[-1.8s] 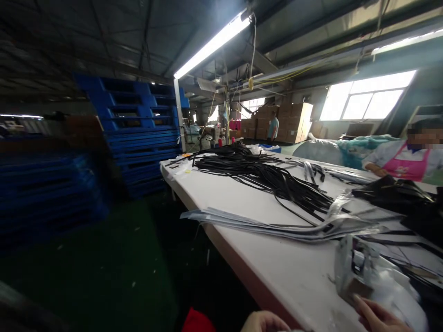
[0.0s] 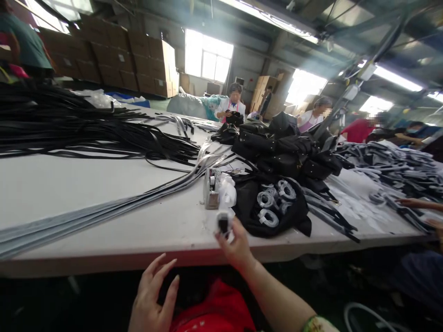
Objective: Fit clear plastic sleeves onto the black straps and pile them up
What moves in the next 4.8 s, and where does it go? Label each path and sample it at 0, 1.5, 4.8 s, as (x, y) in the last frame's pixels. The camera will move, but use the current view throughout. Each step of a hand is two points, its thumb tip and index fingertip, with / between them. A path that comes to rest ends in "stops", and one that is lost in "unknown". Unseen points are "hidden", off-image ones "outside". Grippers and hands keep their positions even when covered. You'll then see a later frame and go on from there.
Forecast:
left hand: (174, 280)/(175, 262) (122, 256)/(122, 255) unknown
right hand: (217, 231)/(221, 229) (168, 260)/(166, 259) unknown

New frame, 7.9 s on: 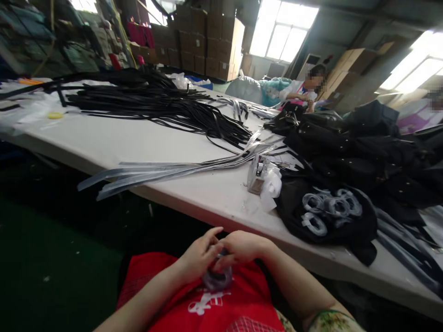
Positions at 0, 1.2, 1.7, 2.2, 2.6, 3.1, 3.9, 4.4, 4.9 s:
black strap in clear sleeve: (217, 272) hidden hidden (225, 243) (214, 266) (213, 270) (199, 271) (203, 272) (209, 274)
stack of narrow paper strips: hidden hidden hidden (275, 168) (233, 204) (237, 202) stops
white paper band: hidden hidden hidden hidden hidden hidden (229, 194) (209, 261) (213, 265)
right hand: (219, 270)/(226, 260) (290, 156)/(287, 160) (283, 164)/(284, 165) (282, 169)/(278, 166) (242, 208)/(240, 207) (242, 203)/(242, 207) (237, 205)/(235, 205) (213, 271)/(220, 275) (209, 255)/(216, 257)

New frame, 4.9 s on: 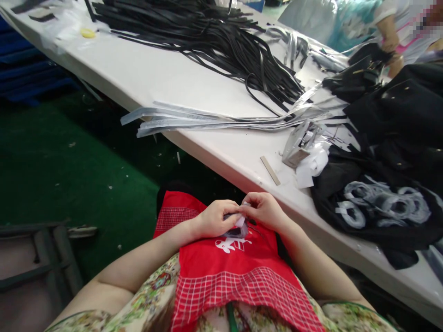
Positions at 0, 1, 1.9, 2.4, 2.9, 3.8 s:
black strap in clear sleeve: (235, 227) (235, 226) (236, 231) (231, 219) (242, 219) (243, 213)
white paper band: (240, 220) (239, 215) (238, 222) (235, 208) (244, 212) (245, 207)
left hand: (238, 218)/(243, 223) (239, 218)/(239, 224) (235, 208)/(235, 207) (243, 209)/(242, 208) (249, 211)/(245, 208) (250, 208)/(246, 203)
right hand: (238, 212)/(244, 215) (238, 208)/(236, 208) (238, 216)/(240, 218) (245, 226)/(234, 207) (310, 142)/(308, 150) (307, 154)/(300, 158)

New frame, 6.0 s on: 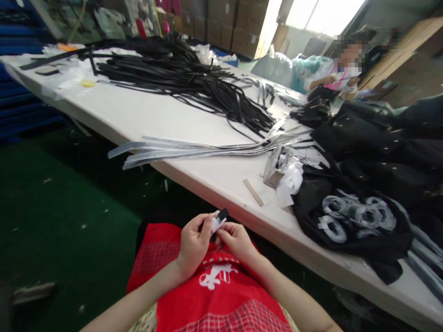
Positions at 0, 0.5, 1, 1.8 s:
black strap in clear sleeve: (218, 222) (224, 216) (353, 197) hidden
white paper band: (216, 224) (222, 213) (355, 191) hidden
right hand: (214, 230)/(213, 238) (215, 229)/(214, 226) (333, 199)/(336, 203) (280, 216)/(278, 214)

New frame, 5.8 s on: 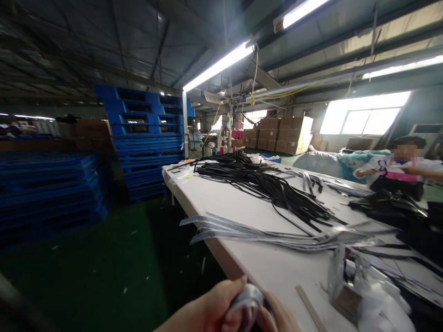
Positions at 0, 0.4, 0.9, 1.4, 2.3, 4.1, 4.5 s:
black strap in clear sleeve: (246, 303) (242, 265) (246, 315) outside outside hidden outside
stack of narrow paper strips: (311, 309) (311, 309) (311, 309) (311, 309) (308, 297) (314, 312) (314, 312)
left hand: (243, 267)/(249, 311) (253, 268)/(250, 275) (257, 287)/(253, 327) outside/(277, 329) outside unknown
right hand: (256, 306)/(251, 292) (255, 313)/(244, 326) (264, 305)/(261, 313) outside (319, 308)/(319, 315) outside outside

